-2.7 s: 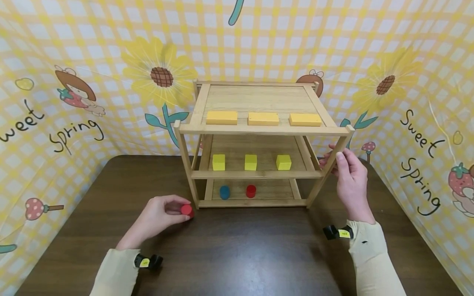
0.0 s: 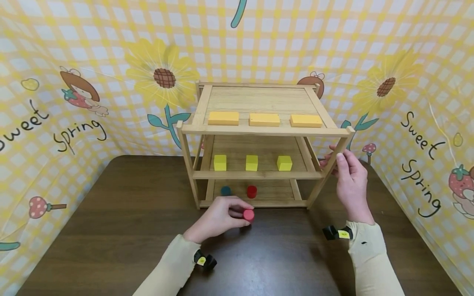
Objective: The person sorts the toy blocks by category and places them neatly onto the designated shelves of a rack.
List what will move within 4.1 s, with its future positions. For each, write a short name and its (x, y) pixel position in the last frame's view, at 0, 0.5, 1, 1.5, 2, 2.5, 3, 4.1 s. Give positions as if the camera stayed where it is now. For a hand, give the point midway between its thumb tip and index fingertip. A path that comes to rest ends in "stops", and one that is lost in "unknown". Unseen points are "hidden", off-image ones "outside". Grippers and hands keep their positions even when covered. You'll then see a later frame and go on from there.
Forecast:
red cylinder block: (249, 215) (263, 213) (274, 208) (281, 200) (283, 192) stops
left hand: (244, 215) (258, 213) (268, 207) (275, 200) (278, 192) (277, 191) (278, 190) (248, 198)

